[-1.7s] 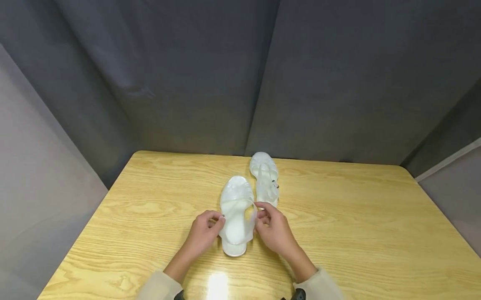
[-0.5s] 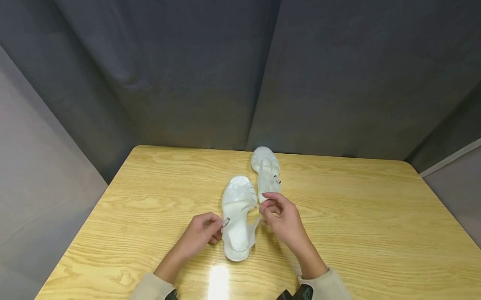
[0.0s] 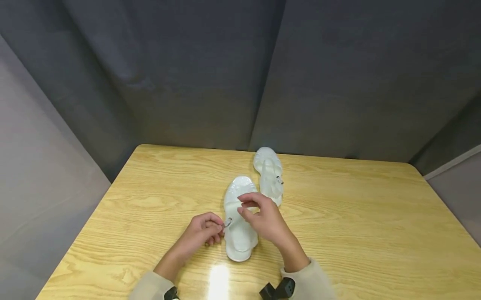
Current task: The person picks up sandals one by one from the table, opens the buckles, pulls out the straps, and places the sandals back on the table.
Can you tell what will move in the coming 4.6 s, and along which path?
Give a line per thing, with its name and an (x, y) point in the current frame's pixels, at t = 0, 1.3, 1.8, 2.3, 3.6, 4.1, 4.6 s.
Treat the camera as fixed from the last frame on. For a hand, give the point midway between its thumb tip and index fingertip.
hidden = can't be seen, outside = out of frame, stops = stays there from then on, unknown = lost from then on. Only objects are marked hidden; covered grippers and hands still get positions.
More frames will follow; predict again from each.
right hand: (246, 203) (240, 220) (238, 220) stops

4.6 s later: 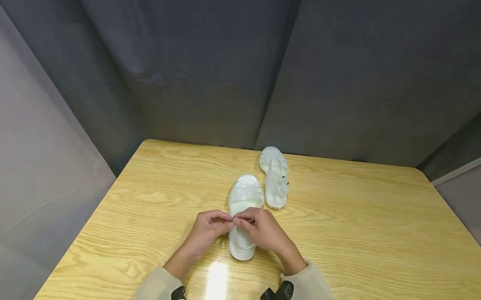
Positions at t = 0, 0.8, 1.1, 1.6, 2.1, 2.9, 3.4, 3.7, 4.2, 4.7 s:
right hand: (241, 218) (244, 214) (248, 214) (248, 217) (247, 219) (249, 220) (250, 220) (251, 221) (251, 219) (255, 216)

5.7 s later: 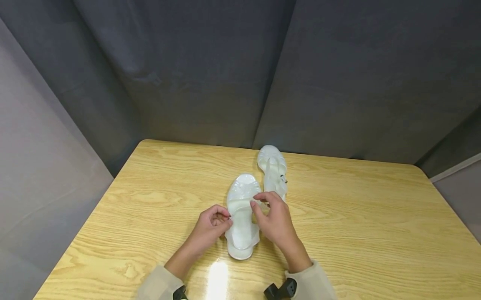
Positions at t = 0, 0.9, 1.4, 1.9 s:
white translucent jelly sandal: (243, 216) (243, 216) (243, 216) (238, 202)
right hand: (259, 200) (269, 203) (253, 206) (245, 202)

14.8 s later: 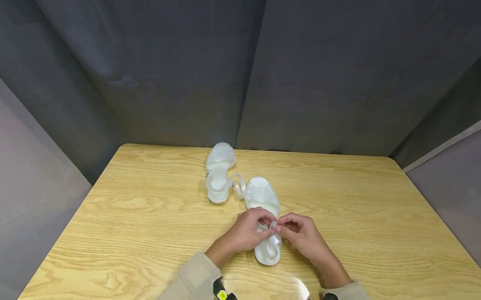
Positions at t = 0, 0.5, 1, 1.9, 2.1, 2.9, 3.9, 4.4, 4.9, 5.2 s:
left hand: (284, 224) (284, 224) (282, 225) (274, 225) (275, 226) (278, 224) stops

